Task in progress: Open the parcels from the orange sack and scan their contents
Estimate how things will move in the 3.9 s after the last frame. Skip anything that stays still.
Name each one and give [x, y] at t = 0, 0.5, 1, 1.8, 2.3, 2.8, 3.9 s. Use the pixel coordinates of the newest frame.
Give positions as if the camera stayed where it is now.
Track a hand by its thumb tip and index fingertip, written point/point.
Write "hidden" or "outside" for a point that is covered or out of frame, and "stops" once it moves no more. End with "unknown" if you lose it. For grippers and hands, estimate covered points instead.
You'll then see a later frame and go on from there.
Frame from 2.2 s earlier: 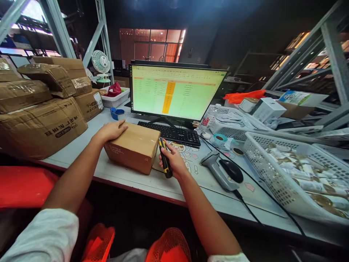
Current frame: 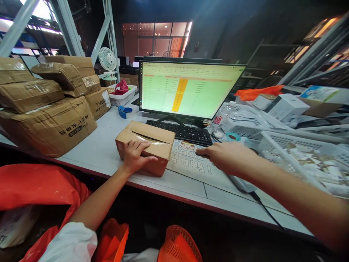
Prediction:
small brown cardboard parcel: [146, 148] [146, 147] [145, 144] [148, 148] [148, 153] [147, 149] [154, 131]
left hand: [156, 155]/[149, 145] [158, 156]/[149, 147] [160, 155]/[151, 149] [152, 140]/[142, 140] [134, 146]/[139, 153] [122, 132]/[131, 139] [121, 127]/[115, 128]
right hand: [202, 147]/[198, 146] [179, 140]/[177, 134] [157, 115]/[162, 120] [156, 113]/[162, 121] [158, 123]/[151, 118] [170, 137]/[159, 142] [177, 136]/[180, 139]

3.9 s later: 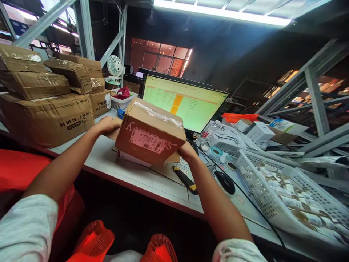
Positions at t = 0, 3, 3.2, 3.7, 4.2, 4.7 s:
grey barcode scanner: [212, 173] [212, 173] [212, 173] [208, 174] [187, 204] [196, 178]
white product box: hidden [143, 151] [143, 151] [145, 159] [160, 138] [149, 144]
left hand: [121, 127]/[115, 127] [112, 145]/[108, 136] [121, 138]/[119, 127] [136, 162]/[128, 149] [142, 156]/[135, 146] [133, 159]/[127, 151]
right hand: [169, 141]/[172, 145] [165, 209]/[161, 182] [177, 168]/[176, 155] [205, 179]/[213, 175] [194, 216]/[190, 207] [196, 186]/[197, 187]

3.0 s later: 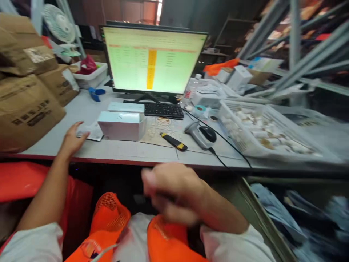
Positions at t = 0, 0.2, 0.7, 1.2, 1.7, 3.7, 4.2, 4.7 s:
grey barcode scanner: [197, 135] [197, 135] [193, 130] [173, 160] [181, 135] [195, 135] [191, 131] [189, 130]
white product box: [121, 126] [121, 126] [126, 132] [134, 105] [123, 116] hidden hidden hidden
white product box with pink picture: [127, 108] [127, 108] [127, 108] hidden hidden [127, 117] [136, 124] [141, 128]
left hand: [89, 129]/[82, 121] [95, 119]/[91, 108] [118, 138]/[108, 128] [120, 131]/[113, 123] [113, 137]/[106, 131] [118, 114]/[112, 105] [121, 135]/[128, 126] [122, 140]/[131, 135]
right hand: [149, 171]/[138, 150] [160, 131]/[157, 119] [191, 135]/[198, 129] [180, 168]/[176, 162] [181, 143]/[182, 143] unknown

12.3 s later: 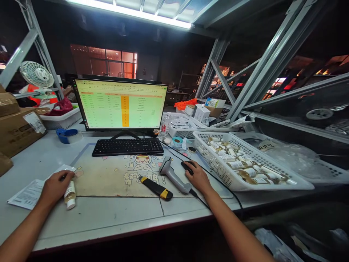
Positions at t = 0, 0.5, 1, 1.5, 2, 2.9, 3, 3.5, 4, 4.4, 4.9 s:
grey barcode scanner: [173, 175] [173, 175] [173, 175] [173, 175] [173, 175] [173, 175] [173, 175] [173, 175] [170, 171] [166, 165] [139, 190]
small white and gold bottle: [70, 195] [70, 195] [70, 195] [70, 195] [70, 195] [70, 195] [70, 195] [70, 195] [70, 199] [92, 189] [109, 188]
left hand: [72, 172]/[73, 174] [94, 162]/[93, 162] [159, 155]/[155, 147] [148, 154]/[144, 147] [123, 155]/[119, 150] [122, 157]/[119, 154] [122, 157]/[119, 154] [121, 158]/[119, 155] [83, 172]/[74, 174] [89, 196]/[92, 188] [102, 191]/[109, 185]
right hand: [187, 170]/[184, 162] [187, 170]/[183, 163] [187, 171]/[183, 163] [186, 171]/[182, 163] [185, 171]/[181, 164] [61, 242]/[64, 245] outside [48, 250]/[57, 250] [170, 171]/[173, 168] [166, 175]/[169, 173] [141, 207]/[142, 203]

